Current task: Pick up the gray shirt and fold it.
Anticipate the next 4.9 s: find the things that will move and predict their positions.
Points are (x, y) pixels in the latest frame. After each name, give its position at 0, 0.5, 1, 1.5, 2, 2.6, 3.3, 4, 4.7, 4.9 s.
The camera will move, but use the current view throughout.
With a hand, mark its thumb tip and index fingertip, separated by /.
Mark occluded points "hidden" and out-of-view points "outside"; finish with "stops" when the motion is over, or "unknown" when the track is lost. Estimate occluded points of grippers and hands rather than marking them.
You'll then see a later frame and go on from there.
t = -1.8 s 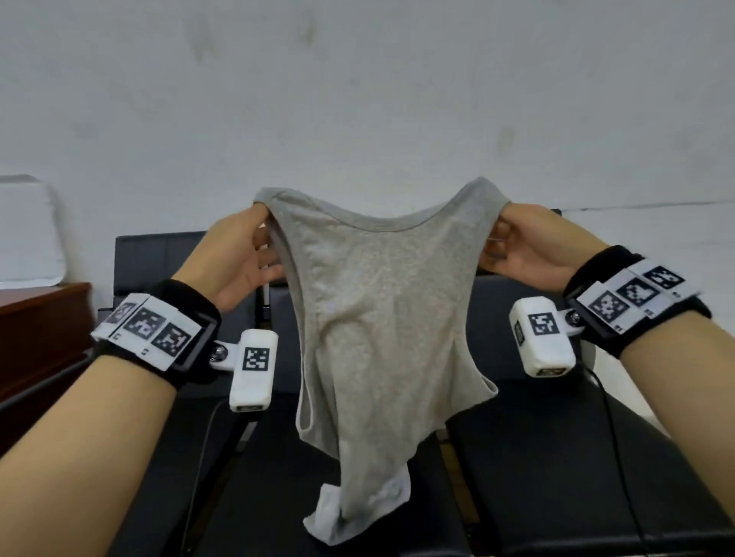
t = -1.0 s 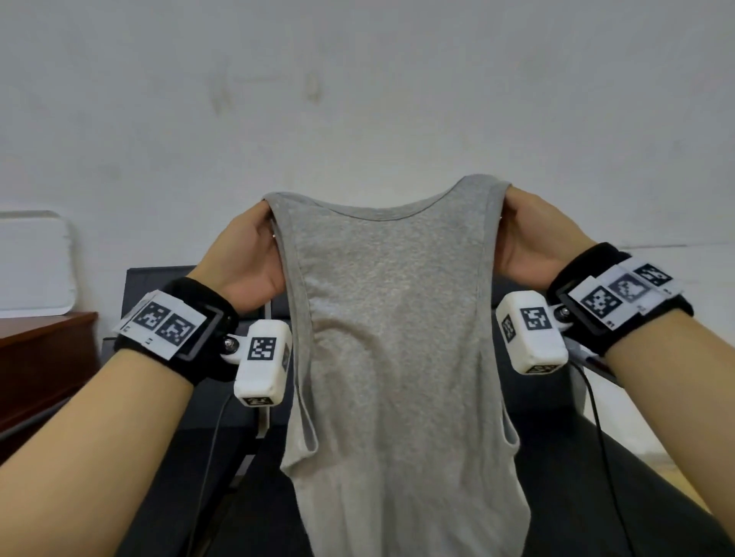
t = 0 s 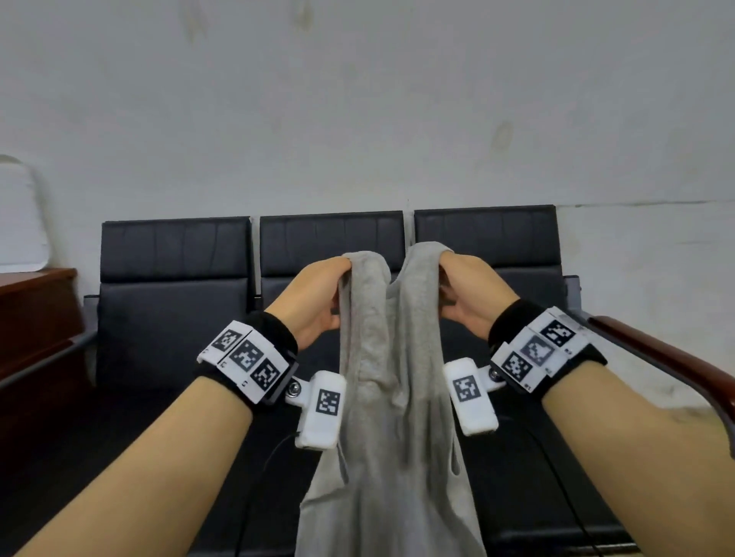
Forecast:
gray sleeveless shirt: (393, 419) (396, 440) (397, 438) (402, 403) (418, 424) (433, 447) (409, 464) (369, 456) stops
left hand: (354, 260)/(374, 266) (383, 287)/(402, 297) (414, 331)/(395, 287) (387, 347)/(396, 349) (375, 392)/(395, 405) (398, 374)/(437, 376) (350, 359)/(380, 357) (331, 370)/(356, 369) (340, 369)/(362, 368) (340, 370)/(363, 371)
right hand: (430, 257)/(411, 263) (406, 290)/(414, 321) (390, 297)/(378, 315) (421, 278)/(405, 286) (469, 269)/(447, 274) (481, 260)/(462, 269) (415, 405)/(409, 420) (369, 455)/(387, 467) (390, 443)/(393, 449) (393, 434)/(393, 440)

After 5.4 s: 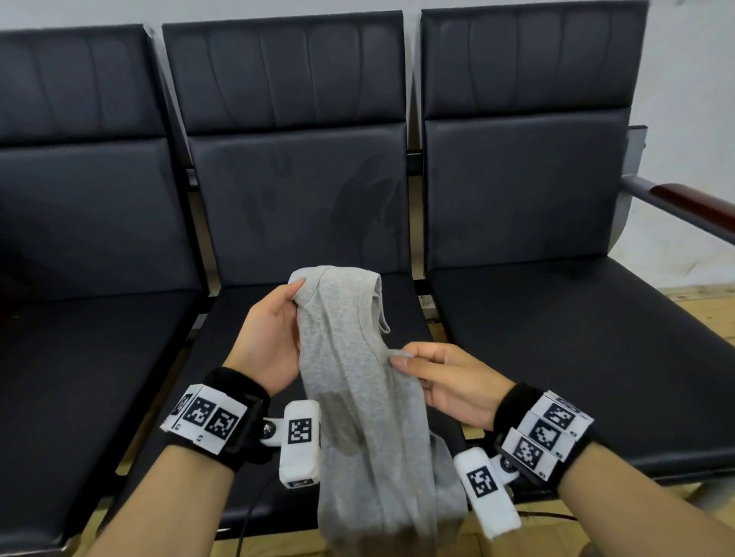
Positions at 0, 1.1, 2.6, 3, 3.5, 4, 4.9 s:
gray sleeveless shirt: (367, 408) (403, 443) (398, 475) (395, 431) (368, 246) (364, 442) (364, 403)
left hand: (302, 286)/(338, 282) (363, 360)/(342, 333) (300, 274)/(314, 270) (307, 269)/(309, 259) (272, 106)/(267, 126) (305, 407)/(300, 416) (331, 366)/(312, 339)
right hand: (396, 360)/(390, 367) (445, 326)/(432, 330) (519, 274)/(505, 277) (507, 226)/(508, 237) (495, 66)/(495, 73) (427, 389)/(427, 397) (390, 353)/(401, 337)

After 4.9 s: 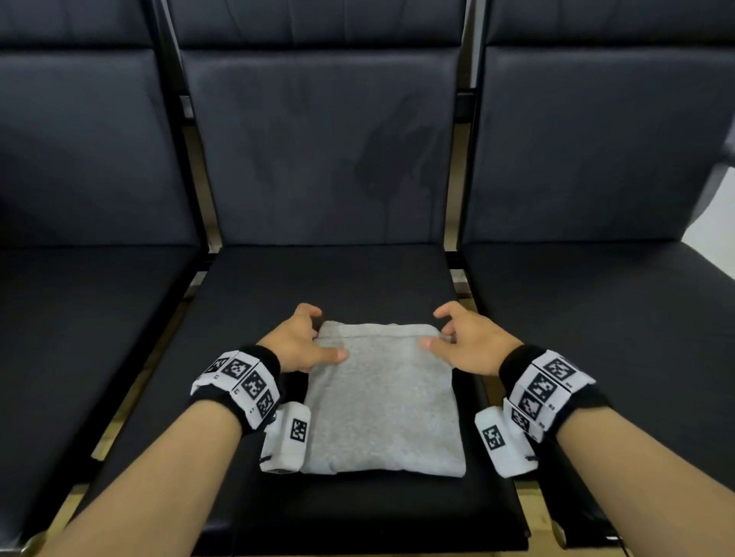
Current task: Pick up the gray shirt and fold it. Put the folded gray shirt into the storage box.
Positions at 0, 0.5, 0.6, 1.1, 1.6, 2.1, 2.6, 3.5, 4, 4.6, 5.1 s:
gray sleeveless shirt: (384, 400) (385, 392) (385, 389) (400, 366) (358, 344) (308, 333) outside hidden hidden hidden hidden
left hand: (347, 353)/(325, 317) (351, 341)/(345, 328) (348, 330)/(346, 310) (350, 300)/(366, 311) (297, 283)/(327, 293) (229, 346)/(225, 277) unknown
right hand: (420, 343)/(432, 323) (417, 351)/(428, 342) (423, 347)/(430, 340) (467, 316)/(456, 321) (407, 328)/(384, 323) (350, 287)/(331, 276) outside unknown

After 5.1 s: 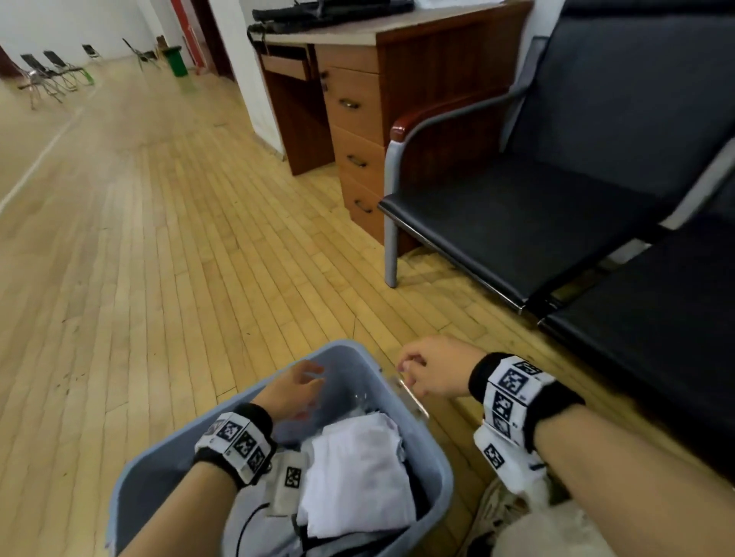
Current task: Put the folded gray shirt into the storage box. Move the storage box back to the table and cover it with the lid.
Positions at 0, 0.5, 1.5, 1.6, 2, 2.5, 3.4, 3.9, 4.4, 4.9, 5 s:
left hand: (322, 377)/(324, 370) (579, 275)/(586, 276) outside outside outside outside unknown
right hand: (406, 362)/(401, 374) (714, 264)/(682, 273) outside outside outside outside unknown

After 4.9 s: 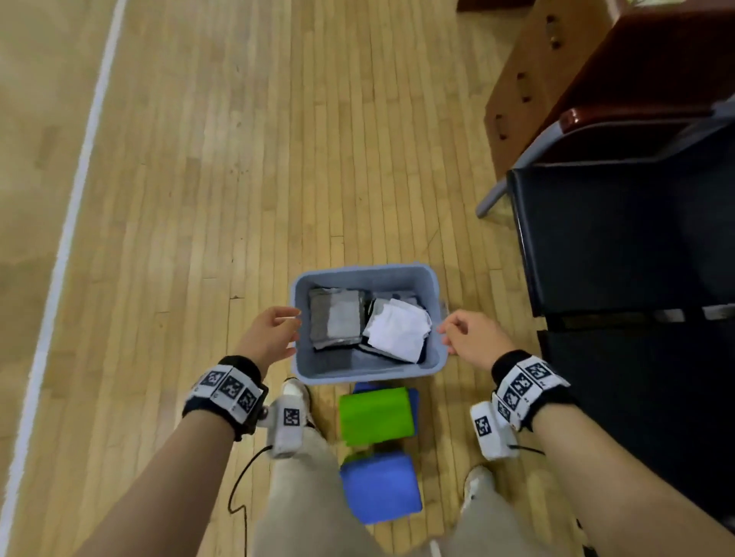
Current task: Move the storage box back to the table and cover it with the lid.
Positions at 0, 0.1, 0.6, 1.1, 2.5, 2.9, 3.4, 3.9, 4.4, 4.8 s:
gray sleeveless shirt: (336, 316) (336, 316) (336, 316) (337, 309) (270, 199) (290, 113) outside outside outside outside
blue-gray plastic storage box: (367, 323) (367, 323) (367, 323) (368, 330) (332, 225) (342, 145) (363, 32) outside outside outside
left hand: (295, 319)/(299, 315) (285, 299)/(288, 296) (291, 313)/(284, 314) (307, 327)/(297, 327) (206, 170)/(202, 175) (221, 72)/(216, 85) outside outside outside outside
right hand: (448, 327)/(440, 337) (430, 320)/(425, 327) (404, 315)/(407, 312) (420, 325)/(440, 317) (413, 203)/(425, 203) (443, 90)/(451, 99) outside outside outside outside

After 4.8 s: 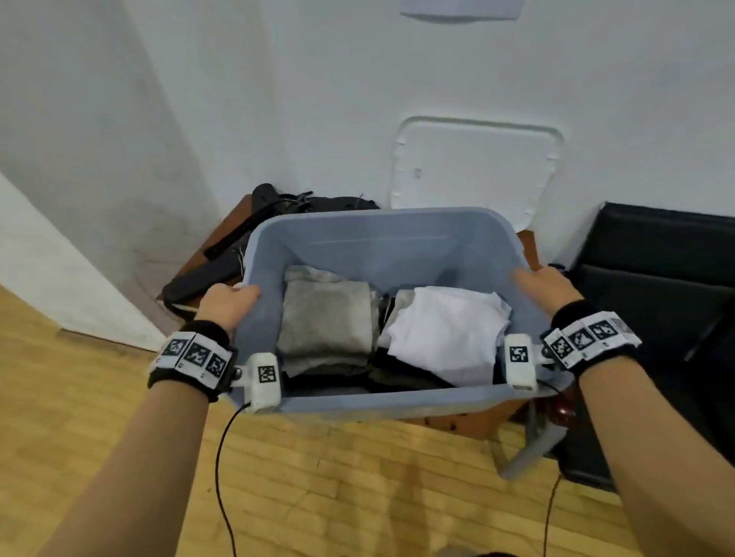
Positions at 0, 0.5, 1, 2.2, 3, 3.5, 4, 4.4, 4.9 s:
gray sleeveless shirt: (328, 318) (408, 268) (427, 244) (425, 235) stops
blue-gray plastic storage box: (388, 312) (461, 270) (472, 251) stops
white plastic box lid: (474, 170) (474, 170) (474, 170) (470, 173) (478, 179) (474, 182) (482, 166) (489, 158) (487, 181)
left hand: (261, 289)/(255, 306) (369, 231)/(363, 242) (398, 209)/(393, 214) (416, 150)/(397, 146) (429, 119)/(431, 119) (416, 124)/(415, 125) (413, 110)/(410, 113) (412, 106)/(412, 115) (412, 144)/(410, 148)
right hand: (513, 272)/(523, 284) (571, 254)/(577, 268) (564, 228)/(578, 250) (544, 158)/(564, 150) (543, 143)/(549, 142) (540, 154)/(546, 160) (564, 135)/(569, 134) (584, 138)/(588, 133) (601, 187)/(598, 175)

